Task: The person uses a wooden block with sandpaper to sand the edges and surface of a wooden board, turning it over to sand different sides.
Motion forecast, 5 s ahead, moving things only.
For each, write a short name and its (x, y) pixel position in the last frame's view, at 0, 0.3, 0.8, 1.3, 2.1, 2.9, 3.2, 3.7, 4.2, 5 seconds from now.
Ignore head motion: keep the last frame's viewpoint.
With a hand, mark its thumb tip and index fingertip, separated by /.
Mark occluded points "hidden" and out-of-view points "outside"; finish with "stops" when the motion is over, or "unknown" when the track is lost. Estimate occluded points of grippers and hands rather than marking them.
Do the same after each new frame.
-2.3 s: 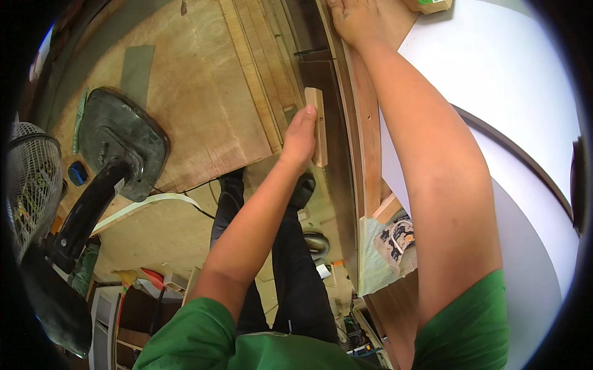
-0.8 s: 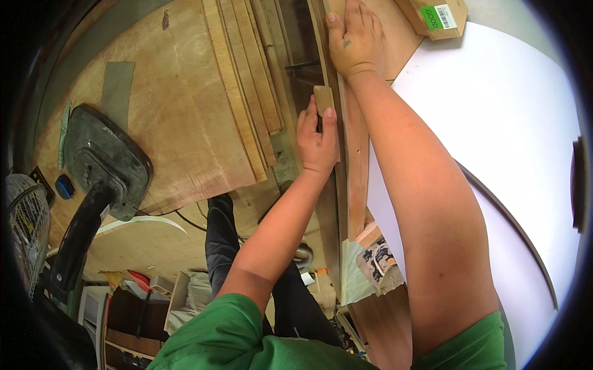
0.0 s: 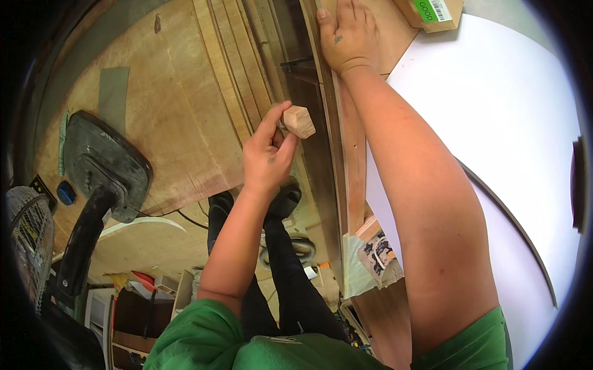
wooden sanding block: (296, 123) (286, 117) (290, 24) (308, 11) (309, 20) (317, 73) (319, 83) (319, 88) (328, 154) (342, 159)
left hand: (291, 138)/(282, 110) (286, 140)/(278, 109) (304, 40)/(279, 27) (304, 6)/(292, 14) outside (317, 52)/(304, 62) (318, 60)/(305, 65) (323, 69)/(310, 74) (332, 150)/(319, 143) (342, 147)/(345, 142)

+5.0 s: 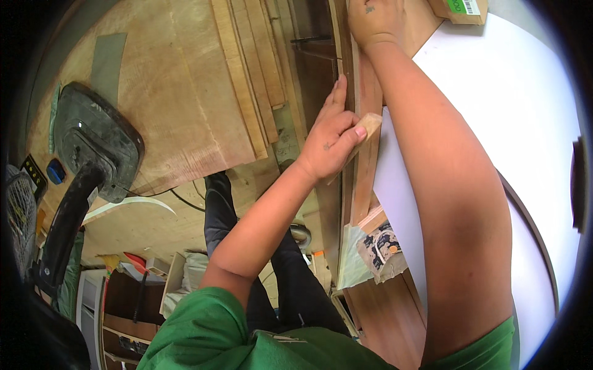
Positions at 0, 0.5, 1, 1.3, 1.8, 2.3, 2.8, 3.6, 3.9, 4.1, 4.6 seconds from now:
wooden sanding block: (356, 143) (357, 200) (354, 189) (360, 204) (316, 217) (278, 153) (261, 180) (157, 30) (160, 26) (195, 35) (219, 149)
left hand: (358, 129)/(360, 125) (360, 184)/(360, 183) (352, 168)/(356, 174) (360, 187)/(358, 190) (306, 190)/(326, 190) (256, 122)/(278, 125) (240, 197)/(228, 116) (132, 31)/(145, 39) (136, 49)/(146, 52) (166, 55)/(173, 55) (198, 171)/(196, 168)
right hand: outside outside outside outside outside outside outside outside (356, 4)/outside stops

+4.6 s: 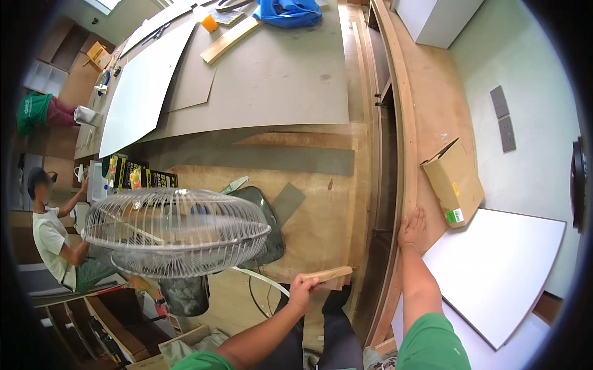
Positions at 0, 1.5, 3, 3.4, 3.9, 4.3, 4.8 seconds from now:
wooden sanding block: (326, 275) (270, 334) (360, 311) (408, 327) (416, 324) (418, 289) (379, 216)
left hand: (313, 279)/(310, 278) (231, 338)/(257, 334) (219, 341)/(225, 333) (209, 344)/(215, 342) (209, 336)/(214, 343) (220, 349)/(222, 324) (160, 326)/(141, 289)
right hand: (404, 217)/(417, 208) (292, 332)/(296, 329) (382, 314)/(387, 319) (431, 337)/(434, 338) (441, 334)/(439, 340) (444, 299)/(437, 309) (396, 216)/(401, 232)

